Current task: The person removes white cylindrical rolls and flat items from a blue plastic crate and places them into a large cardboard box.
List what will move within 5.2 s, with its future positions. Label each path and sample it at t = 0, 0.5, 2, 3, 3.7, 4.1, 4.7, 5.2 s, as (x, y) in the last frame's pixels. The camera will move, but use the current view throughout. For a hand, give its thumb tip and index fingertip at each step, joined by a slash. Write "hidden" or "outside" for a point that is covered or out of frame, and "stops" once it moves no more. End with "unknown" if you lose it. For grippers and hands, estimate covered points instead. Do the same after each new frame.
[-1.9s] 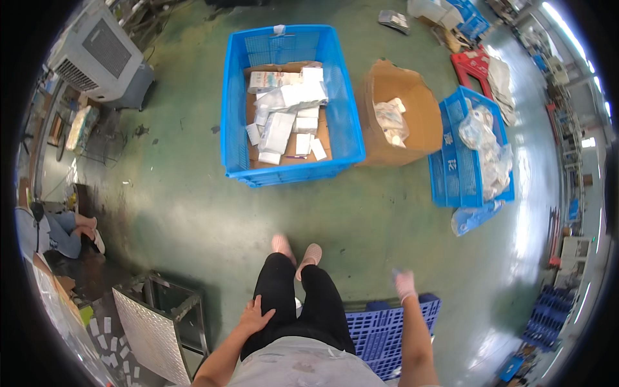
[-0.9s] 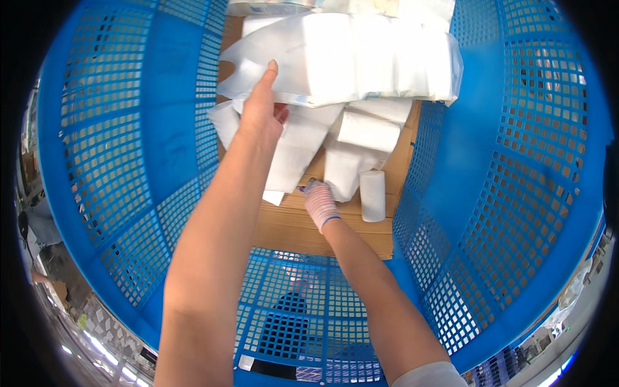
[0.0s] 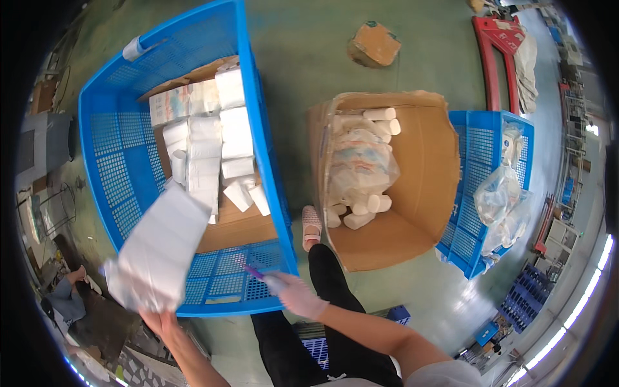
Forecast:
purple utility knife: (255, 273) (378, 202) (417, 222) (340, 268) (388, 260) (355, 258) (423, 225) (439, 245)
plastic pack of white rolls with blue label: (160, 250) (321, 354) (430, 292) (330, 277) (339, 275) (349, 278) (396, 246) (405, 232)
left hand: (139, 291)/(140, 274) (216, 325)/(215, 310) (375, 328)/(372, 305) (273, 262)/(277, 262) (288, 283)/(266, 279) (361, 296)/(359, 288) (381, 298)/(385, 297) (379, 261)/(376, 262)
right hand: (268, 277)/(261, 277) (374, 216)/(371, 212) (425, 233)/(418, 230) (359, 274)/(353, 263) (393, 266)/(389, 255) (369, 260)/(366, 257) (416, 236)/(413, 237) (436, 246)/(435, 246)

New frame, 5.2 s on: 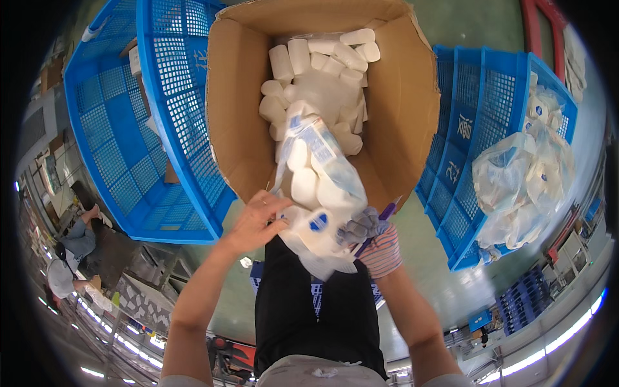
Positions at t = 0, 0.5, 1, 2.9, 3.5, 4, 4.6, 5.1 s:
purple utility knife: (381, 221) (334, 158) (351, 182) (356, 178) (351, 167) (389, 243) (314, 293) (392, 215)
plastic pack of white rolls with blue label: (317, 189) (310, 161) (308, 164) (298, 164) (295, 158) (335, 196) (323, 214) (283, 167)
left hand: (285, 218)/(281, 217) (307, 204)/(298, 204) (303, 213)/(298, 208) (277, 223)/(278, 218) (256, 209)/(264, 211) (275, 190)/(286, 185) (298, 212)/(313, 202) (222, 206)/(235, 176)
right hand: (374, 221)/(372, 220) (327, 161)/(348, 157) (344, 191)/(340, 187) (351, 174)/(346, 172) (336, 164)/(344, 172) (356, 244)/(360, 244) (307, 295)/(315, 284) (375, 217)/(374, 208)

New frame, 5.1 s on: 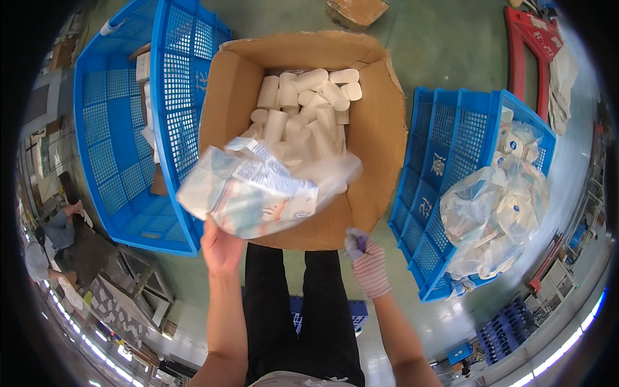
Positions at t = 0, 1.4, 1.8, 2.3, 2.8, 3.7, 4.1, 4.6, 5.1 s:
purple utility knife: (361, 243) hidden hidden hidden hidden hidden (98, 150) (205, 300) (348, 168)
plastic pack of white rolls with blue label: (263, 189) (493, 231) stops
long printed pack of white rolls: hidden (153, 114) (168, 111) (182, 117) (190, 122) (142, 164) (129, 204) (181, 168) (272, 158)
left hand: (206, 218)/(220, 194) (164, 146)/(160, 146) (171, 126)/(160, 127) (185, 128)/(172, 123) (178, 135)/(190, 138) (147, 186)/(165, 179) (133, 251)/(155, 242) (181, 224)/(208, 213) (244, 206)/(272, 198)
right hand: (344, 244)/(345, 237) (281, 204)/(280, 211) (193, 141)/(205, 146) (206, 134)/(230, 140) (215, 144)/(232, 149) (168, 134)/(192, 123) (95, 156)/(103, 153) (206, 315)/(215, 303) (319, 167)/(330, 149)

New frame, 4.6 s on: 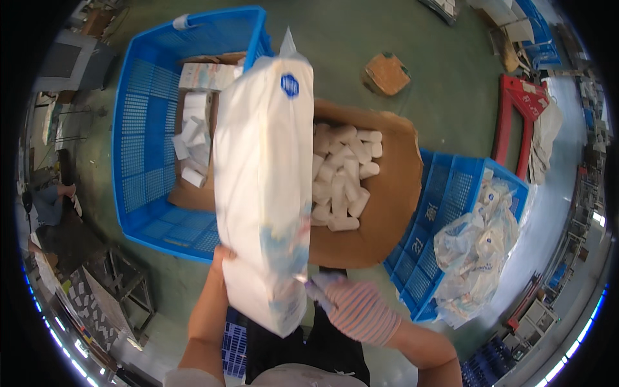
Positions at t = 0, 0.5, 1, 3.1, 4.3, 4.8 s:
purple utility knife: (314, 286) (400, 209) (348, 208) (339, 202) (356, 263) (333, 283)
long printed pack of white rolls: (265, 189) (339, 196) (341, 178) (321, 174) (355, 208) (354, 207)
left hand: (244, 235)/(262, 230) (301, 229)/(318, 226) (339, 213)/(346, 190) (289, 203)/(286, 201) (309, 254)/(309, 241) (292, 234)/(309, 223)
right hand: (316, 296)/(320, 289) (386, 207)/(389, 197) (340, 208)/(341, 206) (338, 206)/(338, 208) (360, 250)/(353, 245) (349, 262)/(335, 248)

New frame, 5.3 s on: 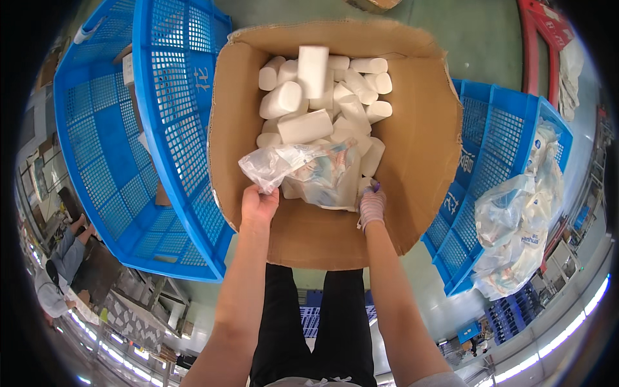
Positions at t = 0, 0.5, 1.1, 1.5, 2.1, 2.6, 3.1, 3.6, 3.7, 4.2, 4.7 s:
purple utility knife: (374, 187) (329, 204) (342, 290) (373, 280) (389, 237) (406, 176) (131, 32) (143, 25) (142, 31) (221, 61) (402, 270)
long printed pack of white rolls: (309, 172) (301, 164) (307, 235) (331, 247) (522, 249) (533, 240) stops
clear pack of white rolls with barcode: hidden hidden hidden hidden hidden (214, 89) (214, 89) (195, 101) (165, 109) hidden hidden
left hand: (261, 183)/(263, 172) (272, 172)/(287, 167) (299, 243)/(300, 227) (306, 279)/(310, 264) (348, 308)/(351, 290) (171, 198)/(172, 190) (217, 144)/(209, 146) (195, 139)/(192, 142) (172, 149)/(168, 152) (94, 344)/(103, 351) outside
right hand: (365, 185)/(367, 184) (330, 187)/(327, 191) (319, 295)/(316, 292) (353, 290)/(351, 277) (531, 279)/(526, 271) (385, 165)/(384, 159) (128, 30)/(125, 26) (141, 26)/(137, 23) (140, 28)/(136, 26) (193, 60)/(206, 61) (375, 272)/(370, 228)

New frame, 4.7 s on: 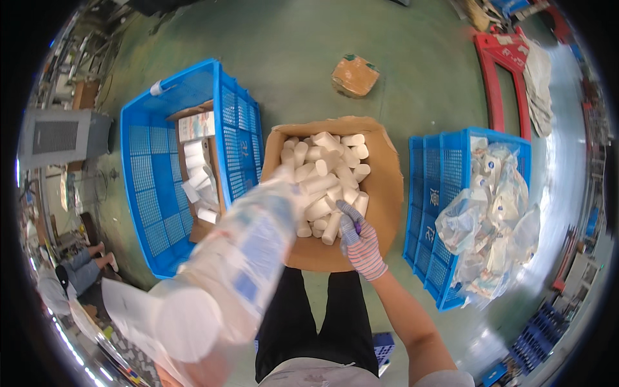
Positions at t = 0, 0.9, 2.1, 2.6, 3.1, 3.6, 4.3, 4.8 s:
purple utility knife: (356, 226) (323, 205) (354, 183) (322, 209) (335, 195) (359, 188) (343, 240) (340, 296)
clear pack of white rolls with barcode: (232, 266) (310, 213) (305, 216) (307, 206) (319, 195) (326, 207) (324, 224) (334, 234)
left hand: (209, 340)/(215, 340) (274, 261)/(277, 264) (250, 274)/(256, 272) (258, 232)/(262, 235) (320, 219)/(321, 207) (284, 235)/(285, 232) (282, 250)/(304, 252) (311, 241)/(326, 238)
right hand: (340, 222)/(338, 207) (334, 211)/(325, 207) (359, 187)/(359, 186) (331, 215)/(326, 204) (337, 198)/(338, 194) (361, 194)/(362, 195) (326, 255)/(329, 244) (345, 273)/(331, 268)

